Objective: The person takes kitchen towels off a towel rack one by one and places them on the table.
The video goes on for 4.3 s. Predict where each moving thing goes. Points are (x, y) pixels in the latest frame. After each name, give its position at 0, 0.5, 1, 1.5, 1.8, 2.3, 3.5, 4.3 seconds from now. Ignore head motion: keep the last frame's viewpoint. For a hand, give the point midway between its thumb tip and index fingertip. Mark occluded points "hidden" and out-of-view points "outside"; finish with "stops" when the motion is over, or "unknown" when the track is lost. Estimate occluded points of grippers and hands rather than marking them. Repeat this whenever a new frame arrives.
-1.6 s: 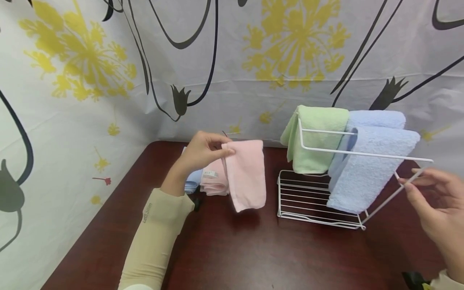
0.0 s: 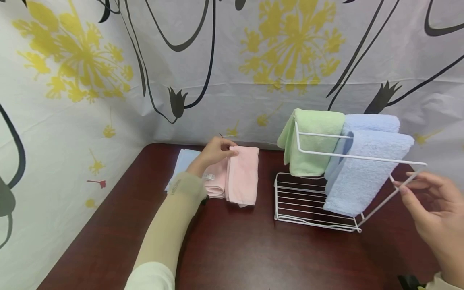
left hand: (242, 151) (243, 151) (243, 154) (241, 150) (244, 141) (260, 127) (357, 127) unknown

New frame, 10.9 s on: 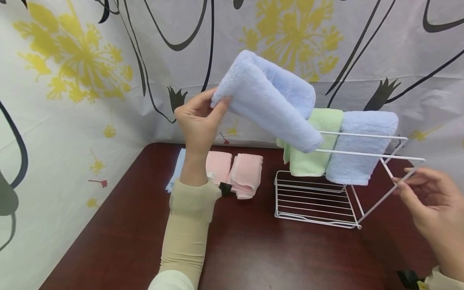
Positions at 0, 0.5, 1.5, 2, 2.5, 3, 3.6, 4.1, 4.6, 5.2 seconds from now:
light blue towel: (268, 97) (238, 121) (192, 168) (178, 183) (170, 204) (165, 220) (169, 216) (170, 213) (172, 212) (173, 211)
left hand: (231, 93) (209, 102) (156, 141) (143, 158) (142, 177) (147, 189) (160, 184) (167, 183) (172, 185) (174, 183)

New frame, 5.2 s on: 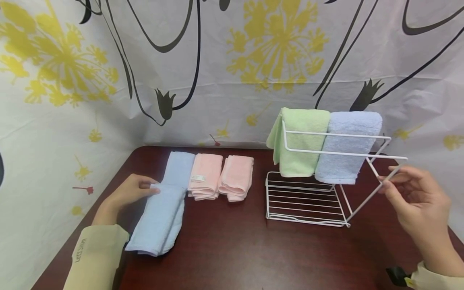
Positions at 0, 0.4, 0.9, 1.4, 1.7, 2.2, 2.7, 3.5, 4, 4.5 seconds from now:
left hand: (163, 188) (164, 188) (161, 186) (162, 174) (172, 164) (196, 150) (220, 142) (258, 129) (274, 122) (294, 113)

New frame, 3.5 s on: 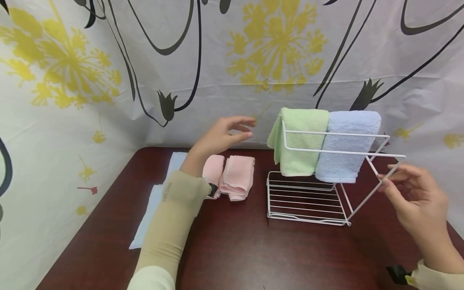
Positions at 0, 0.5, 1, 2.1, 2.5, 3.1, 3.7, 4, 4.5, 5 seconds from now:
light green towel: (299, 142) (299, 142) (299, 142) (301, 142) (302, 137) (303, 134) (305, 127) (302, 125) (297, 114) (288, 103)
left hand: (258, 129) (274, 121) (294, 112) (300, 115) (301, 111) (301, 107) (299, 96) (295, 95) (280, 88) (262, 82)

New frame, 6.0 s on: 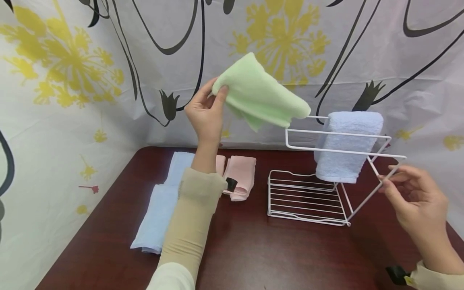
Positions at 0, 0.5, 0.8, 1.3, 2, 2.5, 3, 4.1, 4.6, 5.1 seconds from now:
light green towel: (260, 95) (238, 113) (236, 129) (225, 153) (210, 185) (202, 206) (200, 223) (203, 220) stops
left hand: (227, 81) (218, 85) (220, 100) (216, 120) (202, 149) (196, 170) (198, 185) (203, 186) (203, 188) (201, 185)

